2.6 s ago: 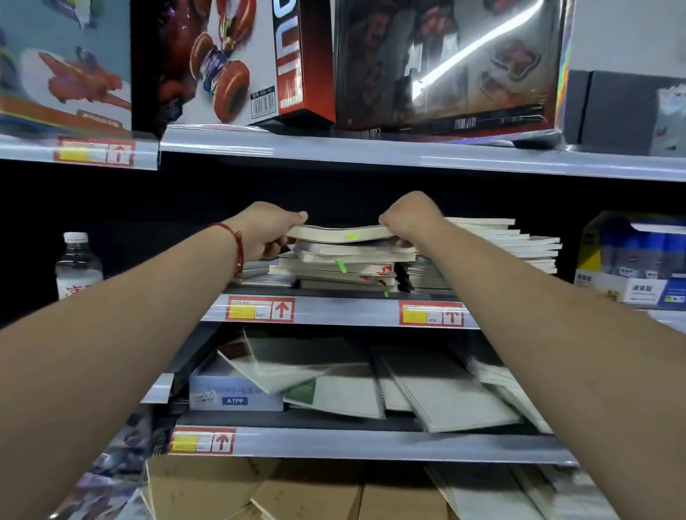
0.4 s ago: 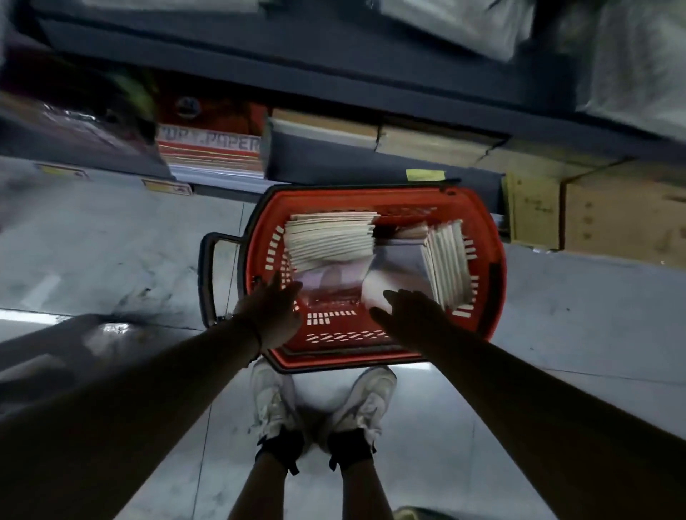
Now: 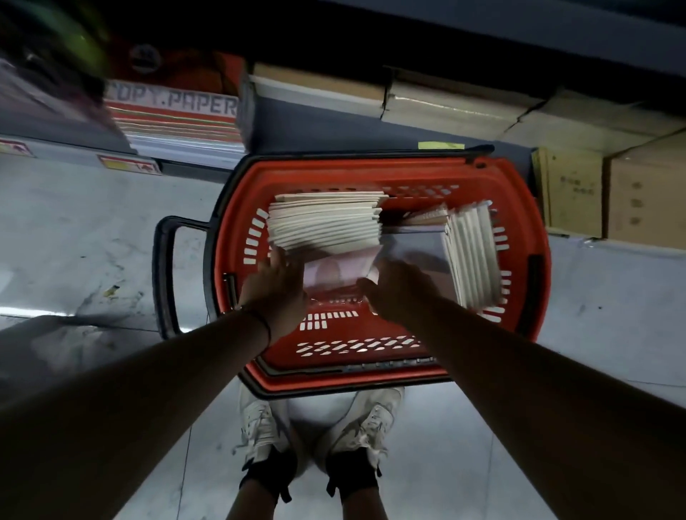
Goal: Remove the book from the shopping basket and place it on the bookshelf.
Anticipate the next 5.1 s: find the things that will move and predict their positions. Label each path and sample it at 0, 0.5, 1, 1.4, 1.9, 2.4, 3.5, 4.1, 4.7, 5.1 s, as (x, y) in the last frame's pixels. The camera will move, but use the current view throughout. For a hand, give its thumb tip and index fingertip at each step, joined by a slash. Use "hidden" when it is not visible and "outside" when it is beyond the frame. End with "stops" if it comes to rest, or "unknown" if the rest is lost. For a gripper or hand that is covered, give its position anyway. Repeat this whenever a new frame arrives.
thick blue twin-pagoda notebook: (339, 268) (343, 280) (354, 279) (391, 245) hidden hidden hidden hidden hidden hidden
left hand: (301, 290)/(301, 256) (315, 289)/(316, 267) (313, 282)/(327, 264) (331, 220)/(358, 202) unknown
right hand: (359, 277)/(375, 269) (375, 283)/(379, 259) (380, 290)/(395, 263) (421, 251)/(415, 234) unknown

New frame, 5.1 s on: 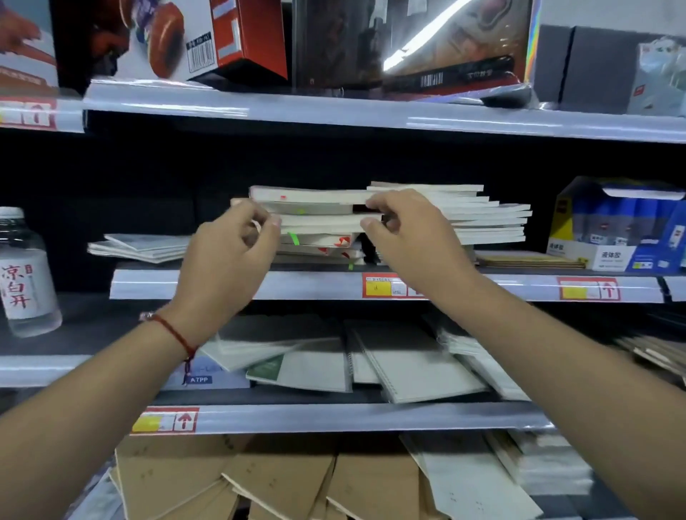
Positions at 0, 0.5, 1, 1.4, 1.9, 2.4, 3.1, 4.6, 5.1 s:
blue Zhonglou bell tower notebook: outside outside outside outside outside outside outside (60, 291) (150, 233)
left hand: (276, 216)/(272, 233) outside outside outside outside outside outside (2, 324)/(22, 307) (112, 222)/(121, 225)
right hand: (367, 216)/(364, 203) outside outside outside outside outside outside (127, 292)/(128, 277) (167, 222)/(177, 223)

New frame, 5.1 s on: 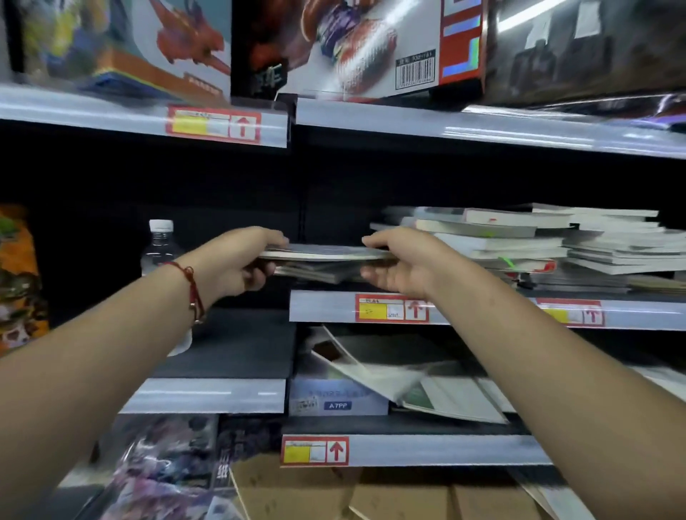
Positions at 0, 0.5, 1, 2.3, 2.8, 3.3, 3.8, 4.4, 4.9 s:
blue Zhonglou bell tower notebook: (325, 253) (330, 262) (314, 263) stops
thin blue twin-pagoda notebook: outside outside outside outside outside outside outside (363, 489) (290, 314)
left hand: (287, 241)/(287, 243) (301, 244)/(301, 266) (351, 519)/(372, 510) unknown
right hand: (360, 244)/(365, 245) (373, 279)/(366, 261) (419, 505)/(407, 471) outside outside outside outside outside/(409, 480) (350, 338)/(345, 308)

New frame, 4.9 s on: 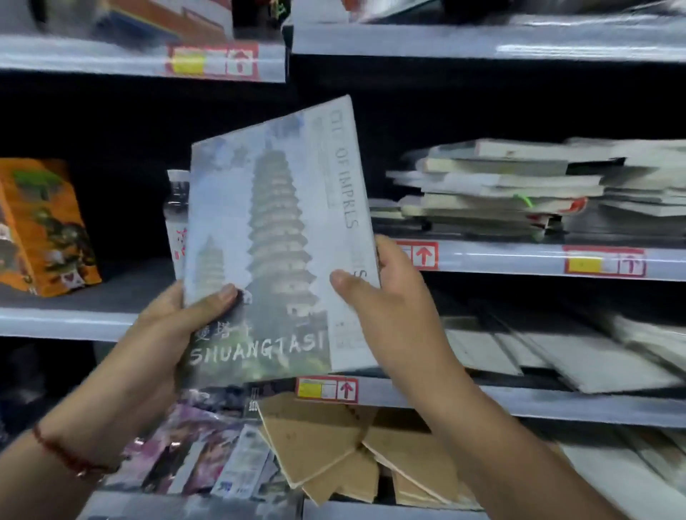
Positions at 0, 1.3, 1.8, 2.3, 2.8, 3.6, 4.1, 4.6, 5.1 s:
thin blue twin-pagoda notebook: (279, 247) (311, 196) hidden hidden hidden hidden hidden hidden hidden
left hand: (242, 293)/(247, 279) (275, 189)/(267, 185) (373, 471)/(382, 455) unknown
right hand: (336, 270)/(332, 241) (372, 211)/(356, 205) (427, 487)/(413, 478) unknown

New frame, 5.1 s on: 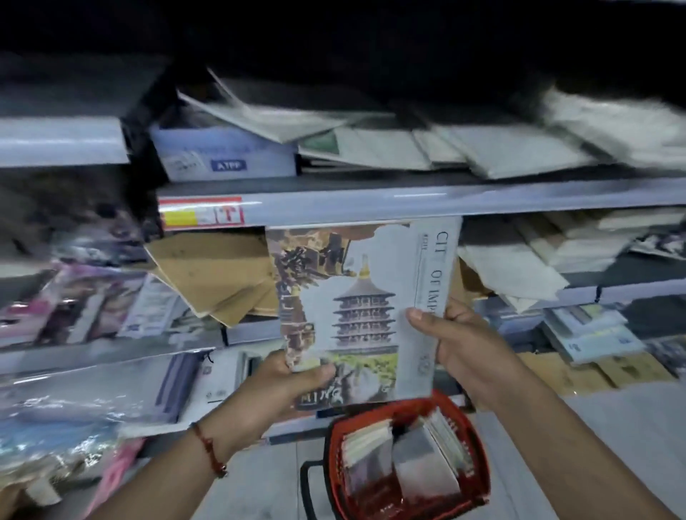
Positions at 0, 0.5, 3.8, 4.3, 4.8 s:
white and brown pagoda notebook: (362, 313) (144, 111) hidden hidden hidden
thin pale illustrated notebook: (370, 467) (370, 467) (370, 467) (378, 479) (389, 492)
left hand: (339, 371)/(339, 357) (22, 198)/(115, 160) (366, 473)/(362, 458) unknown
right hand: (408, 312)/(393, 294) (275, 178)/(261, 122) (389, 459)/(396, 449) unknown

